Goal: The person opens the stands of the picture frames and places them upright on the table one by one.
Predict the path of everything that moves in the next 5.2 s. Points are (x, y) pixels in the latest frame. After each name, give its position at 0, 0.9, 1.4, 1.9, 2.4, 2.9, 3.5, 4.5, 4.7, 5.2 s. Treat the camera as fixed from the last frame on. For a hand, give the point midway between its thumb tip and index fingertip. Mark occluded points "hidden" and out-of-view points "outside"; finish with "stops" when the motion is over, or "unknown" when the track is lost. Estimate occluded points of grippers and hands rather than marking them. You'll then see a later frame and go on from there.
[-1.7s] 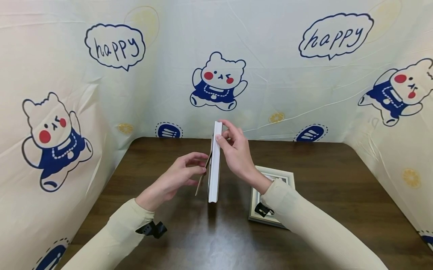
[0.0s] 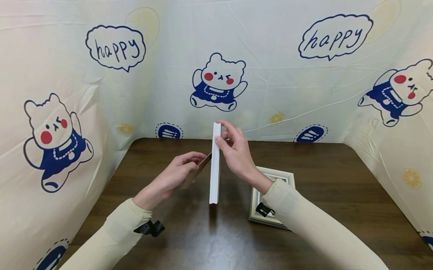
left hand: (196, 161) (195, 161) (195, 161) (195, 160) (196, 161) (195, 165) (205, 181) (207, 183) stops

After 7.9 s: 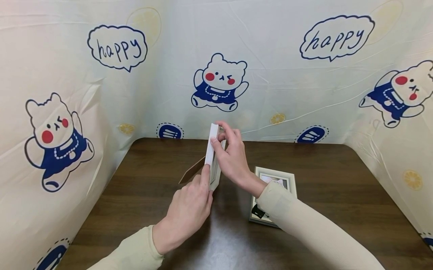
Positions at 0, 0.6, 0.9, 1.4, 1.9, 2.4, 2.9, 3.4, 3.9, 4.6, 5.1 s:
white picture frame with plant print: (213, 160) (212, 159) (211, 159) (212, 158) (212, 158) (214, 156) (214, 156) (213, 155) (212, 154) (211, 153) (209, 152)
left hand: (204, 180) (201, 179) (200, 179) (198, 179) (195, 177) (194, 175) (192, 175) (191, 174) (188, 173) (184, 172) (181, 171)
right hand: (207, 130) (205, 130) (204, 131) (203, 131) (200, 131) (198, 131) (196, 132) (199, 132) (211, 130) (225, 131) (225, 134)

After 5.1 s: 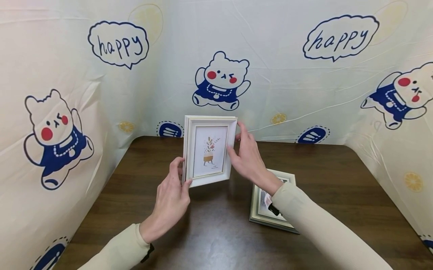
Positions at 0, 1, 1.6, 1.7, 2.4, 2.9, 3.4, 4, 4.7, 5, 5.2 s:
white picture frame with plant print: (210, 151) (205, 155) (203, 156) (202, 156) (201, 158) (200, 160) (200, 161) (199, 162) stops
left hand: (182, 171) (176, 173) (174, 174) (174, 174) (173, 174) (173, 175) stops
right hand: (226, 133) (223, 139) (221, 143) (220, 143) (219, 147) (217, 149) (217, 150) stops

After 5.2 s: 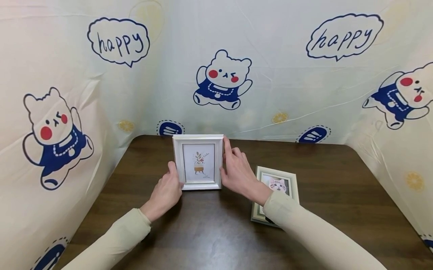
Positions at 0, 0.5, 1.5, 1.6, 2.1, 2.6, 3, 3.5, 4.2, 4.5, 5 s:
left hand: (171, 176) (172, 177) (177, 178) (180, 180) (196, 184) (207, 185) (216, 186) (224, 185) (232, 185) (237, 188) (244, 195)
right hand: (216, 152) (217, 152) (224, 153) (224, 154) (229, 159) (233, 163) (238, 166) (246, 169) (255, 175) (260, 176) (267, 178)

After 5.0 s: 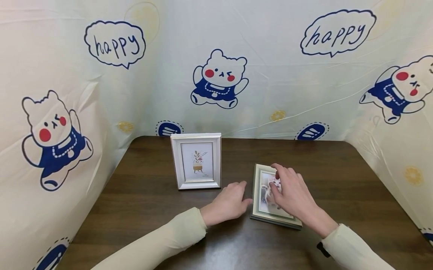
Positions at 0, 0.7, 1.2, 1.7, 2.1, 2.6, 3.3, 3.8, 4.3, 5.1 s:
left hand: (242, 193) (248, 200) (250, 201) (251, 199) (251, 205) (251, 206) (248, 206) stops
right hand: (265, 176) (278, 178) (284, 180) (287, 185) (286, 186) (287, 186) (285, 188) (285, 192) stops

